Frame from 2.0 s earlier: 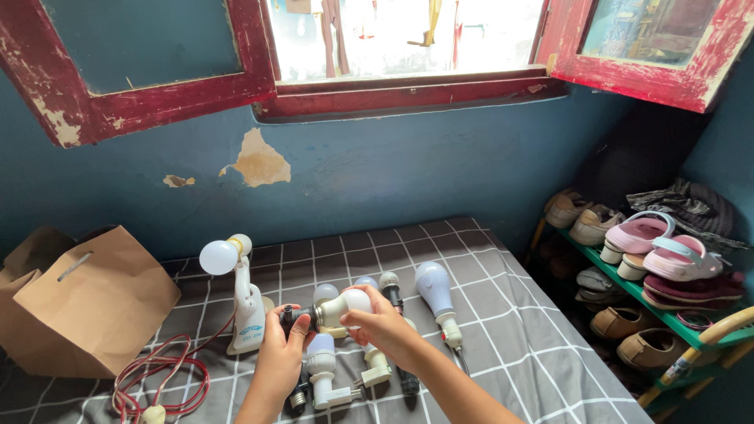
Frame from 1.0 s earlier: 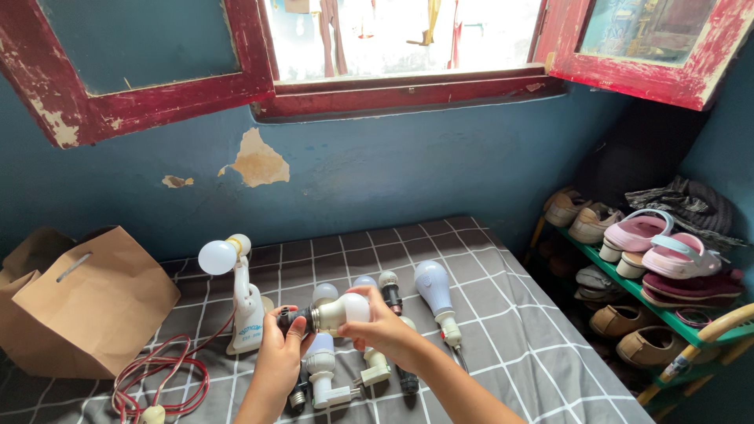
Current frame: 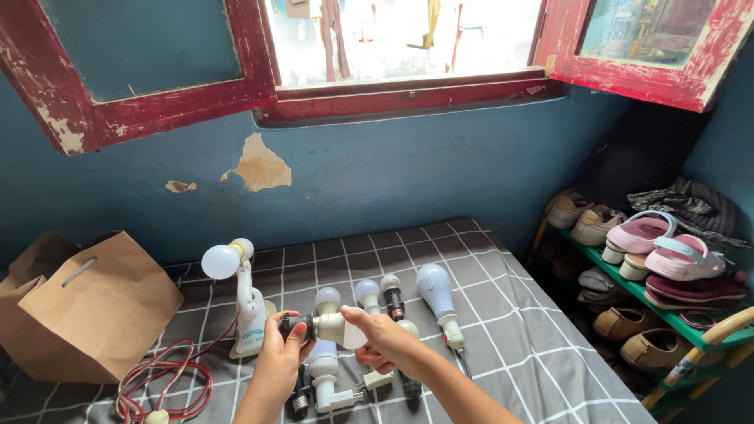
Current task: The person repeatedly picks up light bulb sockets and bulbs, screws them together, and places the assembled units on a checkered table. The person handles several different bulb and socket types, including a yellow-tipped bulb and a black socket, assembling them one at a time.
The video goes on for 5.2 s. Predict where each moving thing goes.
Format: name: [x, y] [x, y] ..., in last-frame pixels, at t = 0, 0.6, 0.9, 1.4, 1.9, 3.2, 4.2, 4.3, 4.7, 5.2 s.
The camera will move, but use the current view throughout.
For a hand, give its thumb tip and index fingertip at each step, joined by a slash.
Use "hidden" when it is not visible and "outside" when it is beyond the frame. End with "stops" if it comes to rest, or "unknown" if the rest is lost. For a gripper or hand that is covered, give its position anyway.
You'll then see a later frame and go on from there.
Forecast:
right hand: [347, 309]/[347, 342] [339, 321]/[349, 317] [343, 307]/[341, 333] [334, 337]/[342, 316] [337, 343]/[341, 300] [338, 337]/[339, 309] [354, 305]/[345, 323] [343, 324]/[350, 303] [350, 309]/[342, 327] [351, 311]/[346, 331]

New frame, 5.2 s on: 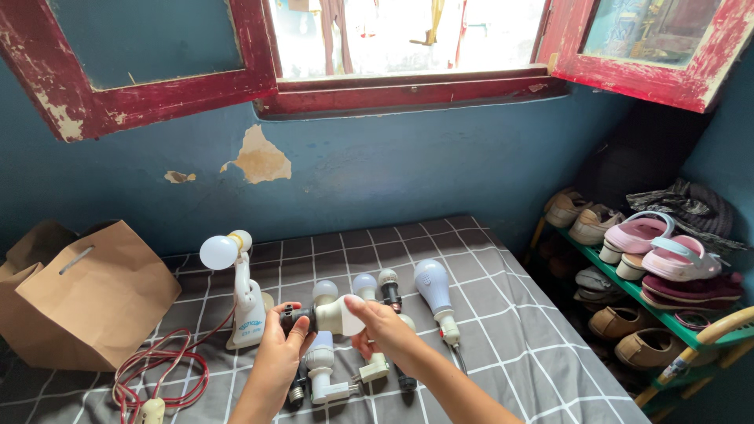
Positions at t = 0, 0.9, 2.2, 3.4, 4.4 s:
white LED bulb: [338, 316] [341, 313] [337, 315] [339, 303] [303, 264]
black bulb socket: [298, 319] [299, 319] [298, 317] [305, 320] [310, 307]
right hand: [352, 302]/[347, 323] [343, 334]/[340, 297] [340, 303]/[338, 320] [337, 298]/[339, 297] [323, 315]/[320, 295]

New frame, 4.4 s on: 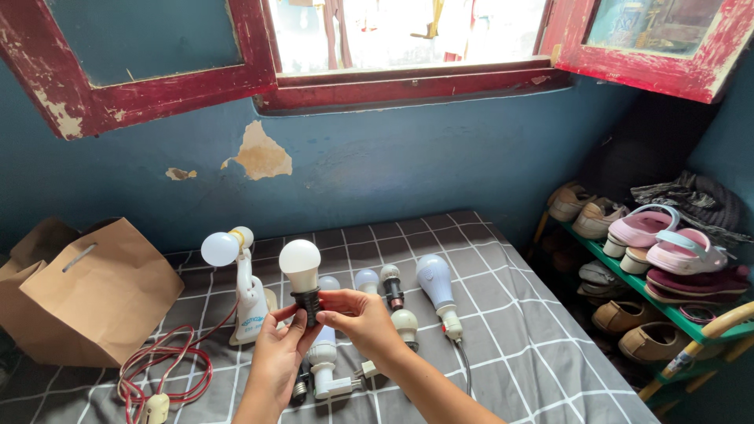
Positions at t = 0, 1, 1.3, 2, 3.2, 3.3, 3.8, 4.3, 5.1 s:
white LED bulb: [300, 264] [306, 269] [296, 270] [293, 271] [297, 290] stops
left hand: [301, 312]/[301, 309] [301, 316]/[301, 309] [296, 313]/[296, 308] [289, 311]/[287, 308] [293, 319]/[291, 315] [293, 319]/[292, 314] [290, 317]/[287, 313] [194, 268]/[200, 257] [194, 252]/[207, 242]
right hand: [320, 314]/[318, 295] [319, 311]/[317, 297] [311, 307]/[310, 297] [303, 302]/[304, 293] [306, 313]/[307, 307] [307, 313]/[308, 308] [305, 313]/[305, 309] [263, 262]/[271, 249] [222, 242]/[226, 238]

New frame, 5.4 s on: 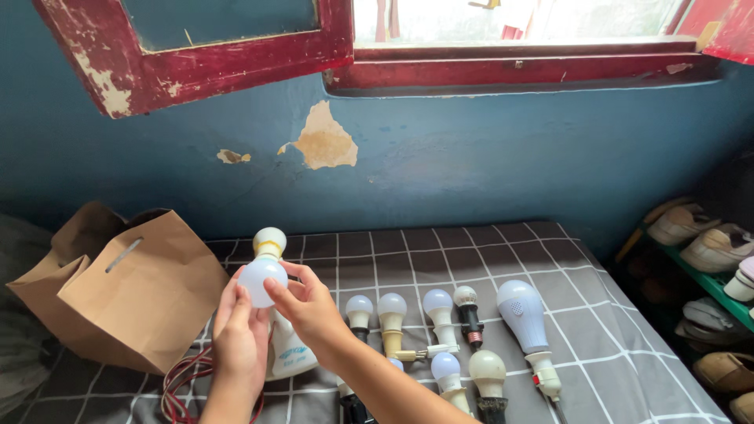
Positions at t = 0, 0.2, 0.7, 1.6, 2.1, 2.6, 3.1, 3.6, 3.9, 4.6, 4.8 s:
white and yellow desk lamp with red cord: [280, 318] [267, 339] [266, 410] [252, 402] [249, 406] [260, 407] [276, 416] [280, 419] [283, 420] stops
white bulb with green ring: [263, 280] [255, 301] [251, 381] [282, 400] [316, 373] [357, 357] [379, 366] [386, 368] [391, 375] [397, 375] [397, 379]
left hand: [238, 286]/[250, 266] [236, 317]/[235, 289] [234, 397]/[229, 368] [194, 355]/[228, 343] [214, 370]/[236, 364] [252, 360]/[250, 362] [277, 366]/[275, 372] [283, 368]/[283, 375] [289, 367]/[285, 377] stops
right hand: [269, 280]/[273, 264] [245, 314]/[263, 290] [245, 414]/[253, 370] [300, 421]/[292, 375] [349, 368]/[326, 358] [368, 326]/[351, 334] [372, 357]/[370, 349] [375, 364]/[380, 352] [381, 368]/[384, 361] [385, 391]/[395, 352] [385, 407]/[393, 353]

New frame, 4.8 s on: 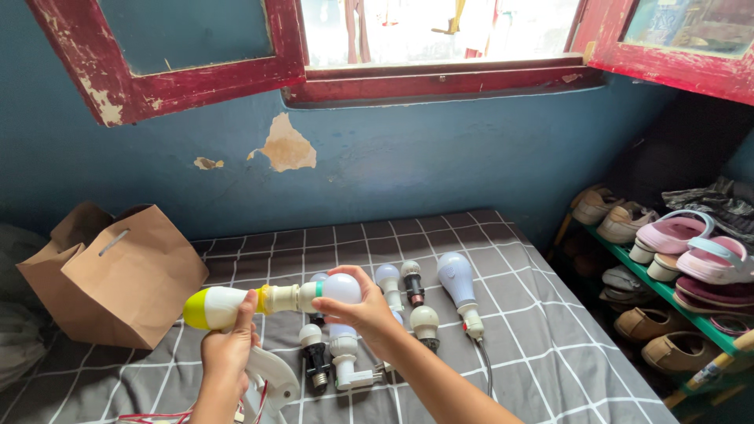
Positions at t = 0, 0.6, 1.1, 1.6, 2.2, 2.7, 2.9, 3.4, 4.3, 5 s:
white bulb with green ring: [331, 293] [331, 297] [329, 292] [330, 298] [333, 304] [338, 296] [354, 289] [371, 283] [359, 289] [361, 277]
left hand: [252, 297]/[254, 317] [256, 295]/[256, 315] [250, 296]/[252, 315] [253, 298]/[253, 318] [255, 302]/[255, 321] [249, 300]/[250, 318] [245, 300]/[244, 317] [241, 297]/[241, 313] [226, 296]/[259, 322] [217, 299]/[257, 320]
right hand: [318, 303]/[329, 277] [336, 270]/[328, 294] [327, 301]/[325, 269] [334, 271]/[327, 296] [335, 268]/[324, 305] [341, 308]/[339, 273] [356, 300]/[355, 264] [375, 292]/[372, 257] [371, 293]/[357, 275] [373, 286]/[364, 256]

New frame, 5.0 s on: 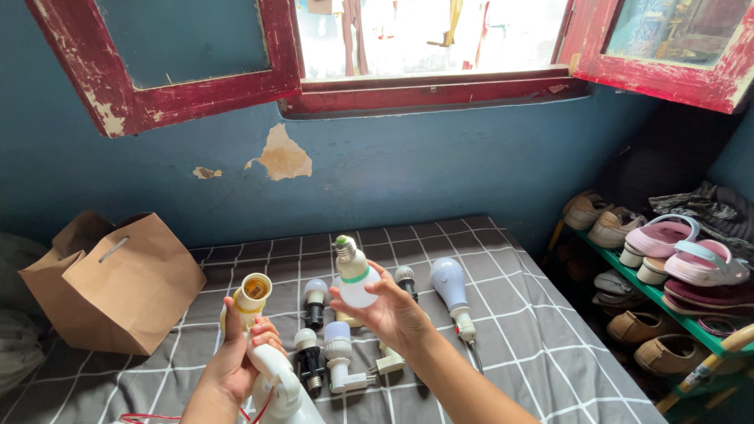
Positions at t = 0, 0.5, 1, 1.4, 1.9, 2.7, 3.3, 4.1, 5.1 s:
white bulb with green ring: [356, 278] [360, 278] [352, 289] [350, 290] [344, 291] [343, 301] [337, 301] [337, 306] [343, 305]
left hand: [217, 301]/[256, 322] [243, 292]/[251, 315] [259, 293]/[260, 312] [268, 296]/[265, 313] [267, 296]/[263, 313] [269, 298]/[261, 317] stops
right hand: [367, 286]/[359, 259] [365, 291]/[367, 252] [354, 306]/[353, 261] [349, 308]/[349, 261] [341, 309]/[349, 257] [346, 296]/[351, 284] [344, 284]/[339, 305] [346, 282]/[348, 284] [343, 305]/[344, 306]

